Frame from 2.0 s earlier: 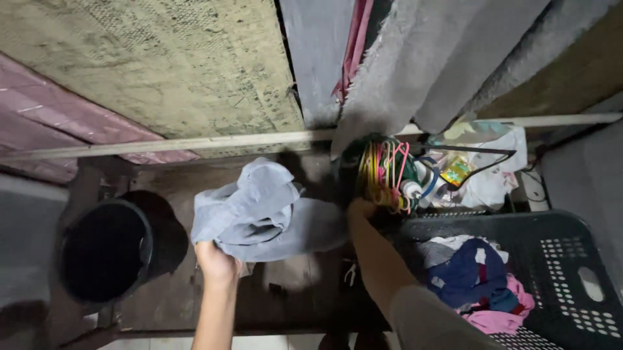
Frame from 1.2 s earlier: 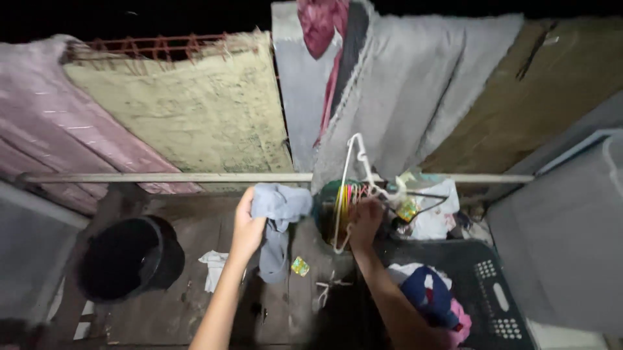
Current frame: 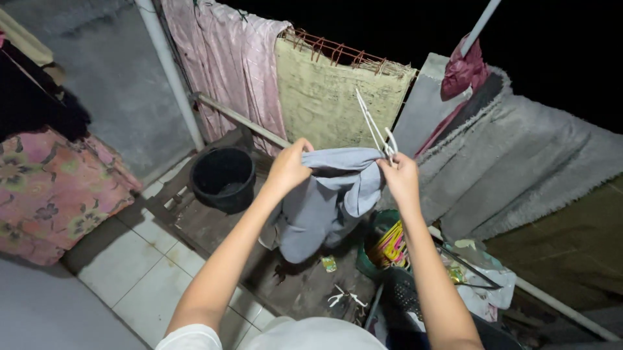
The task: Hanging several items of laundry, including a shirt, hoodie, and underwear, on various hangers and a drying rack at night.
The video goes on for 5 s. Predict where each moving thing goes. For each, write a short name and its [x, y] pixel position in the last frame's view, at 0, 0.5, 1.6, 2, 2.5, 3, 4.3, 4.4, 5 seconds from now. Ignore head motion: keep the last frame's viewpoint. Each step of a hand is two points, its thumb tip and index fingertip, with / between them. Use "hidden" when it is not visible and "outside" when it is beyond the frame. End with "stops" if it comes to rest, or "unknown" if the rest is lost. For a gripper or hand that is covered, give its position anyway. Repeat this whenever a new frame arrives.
gray hoodie: [326, 199] [325, 208] [309, 169] [304, 202] [297, 185] [272, 201] [279, 215] [264, 208] [20, 111]
white plastic hanger: [378, 131] [363, 149] [358, 195] [329, 181] [357, 167] [332, 135] [281, 147] [251, 135] outside
left hand: [312, 167]/[309, 154] [294, 163]/[293, 162] [299, 129]/[297, 116] [320, 140]/[319, 121] [344, 152]/[336, 115] [310, 128]/[273, 114] [263, 157]/[238, 156] [236, 149]/[212, 150] outside
right hand: [379, 161]/[380, 163] [374, 172]/[377, 171] [378, 200]/[365, 196] [339, 171]/[332, 169] [367, 164]/[353, 150] [334, 200]/[327, 192] [290, 159]/[305, 144] [271, 149]/[283, 135] outside

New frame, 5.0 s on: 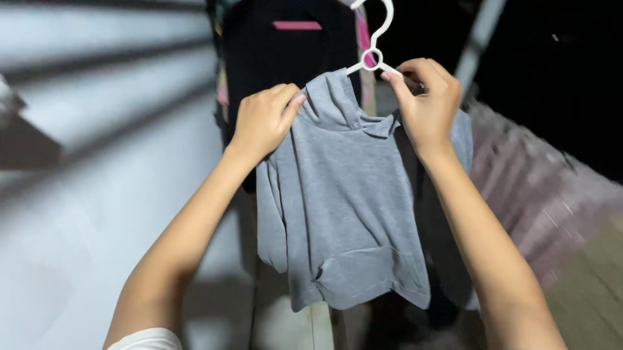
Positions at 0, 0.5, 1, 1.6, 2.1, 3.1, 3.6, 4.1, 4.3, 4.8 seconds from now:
gray hoodie: [352, 194] [298, 107] [297, 64] [285, 73] [315, 114] hidden hidden hidden hidden hidden
white plastic hanger: [371, 66] outside outside outside outside hidden hidden hidden hidden hidden
left hand: [303, 98]/[295, 98] [261, 21]/[260, 21] outside [245, 16]/[242, 17] [293, 68]/[282, 39] outside outside outside outside outside
right hand: [387, 70]/[402, 72] [329, 3]/[342, 9] outside outside [349, 50]/[359, 16] outside outside outside outside outside

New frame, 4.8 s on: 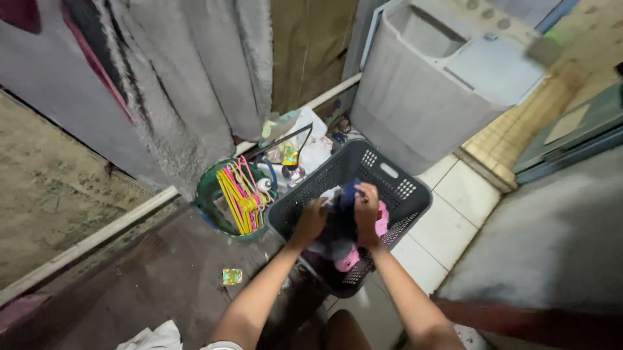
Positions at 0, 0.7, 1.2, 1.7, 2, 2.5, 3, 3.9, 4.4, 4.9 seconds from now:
navy blue underwear: [343, 214] [437, 159] outside outside outside outside outside outside outside outside
left hand: [324, 211]/[326, 198] [460, 92]/[456, 95] outside outside outside outside outside outside outside [342, 114]/[336, 99]
right hand: [357, 194]/[357, 187] [481, 101]/[493, 79] outside outside outside outside outside outside outside [386, 106]/[388, 95]

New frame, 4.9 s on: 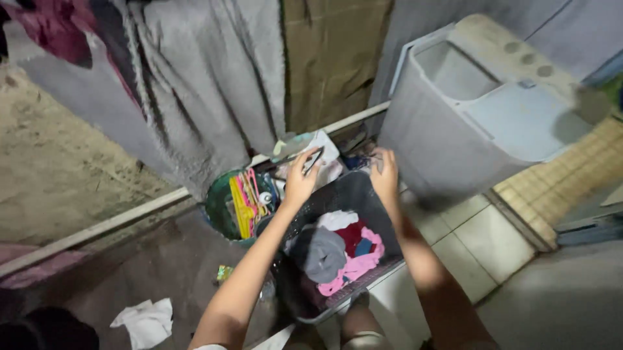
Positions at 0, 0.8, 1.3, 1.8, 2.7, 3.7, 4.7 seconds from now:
gray pants: [321, 253] [309, 242] [329, 163] [359, 206] outside outside [156, 285]
left hand: [320, 164]/[317, 149] [288, 222]/[287, 209] [301, 149]/[315, 157] [352, 141]/[358, 127] [136, 185]/[115, 172] outside [83, 290]/[85, 288]
right hand: [375, 158]/[378, 148] [317, 223]/[318, 213] [362, 162]/[365, 145] [379, 166]/[392, 136] [298, 170]/[303, 155] [163, 154]/[158, 152] [252, 191]/[257, 192]

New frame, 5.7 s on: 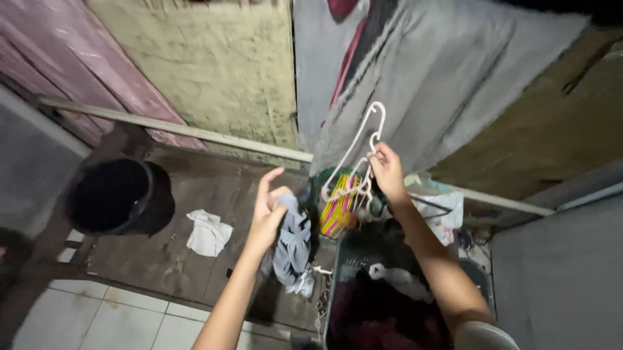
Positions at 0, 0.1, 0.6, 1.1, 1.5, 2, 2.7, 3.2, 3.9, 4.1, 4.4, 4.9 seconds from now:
gray pants: [294, 245] [294, 241] [316, 247] [300, 280] [159, 298] outside outside outside hidden hidden hidden hidden
pale pink plastic hanger: [358, 165] [351, 161] [370, 193] [286, 192] [244, 241] [4, 290] outside outside hidden hidden hidden hidden
left hand: [285, 201]/[279, 176] [295, 192]/[286, 159] [322, 188]/[333, 176] [227, 221]/[232, 200] [23, 190]/[19, 206] outside outside outside unknown
right hand: [369, 154]/[372, 158] [368, 150]/[369, 154] [383, 172]/[379, 174] [355, 206]/[329, 203] [294, 246]/[287, 248] [20, 278]/[38, 276] outside outside unknown

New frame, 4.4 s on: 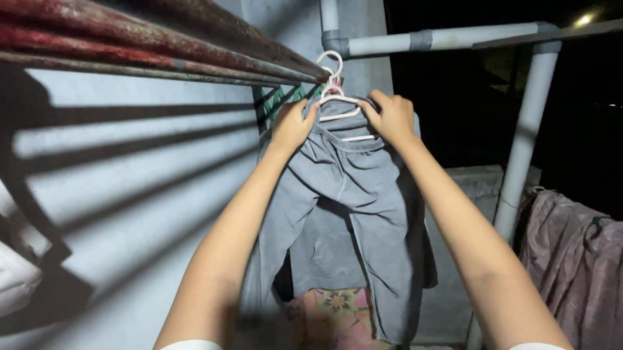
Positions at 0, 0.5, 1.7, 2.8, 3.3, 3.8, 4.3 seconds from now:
gray pants: [339, 185] [335, 177] [322, 178] hidden hidden hidden hidden
left hand: [318, 105]/[308, 106] [312, 102]/[304, 101] [508, 261]/[499, 221] unknown
right hand: [358, 102]/[372, 102] [353, 99]/[363, 98] [539, 258]/[585, 222] unknown

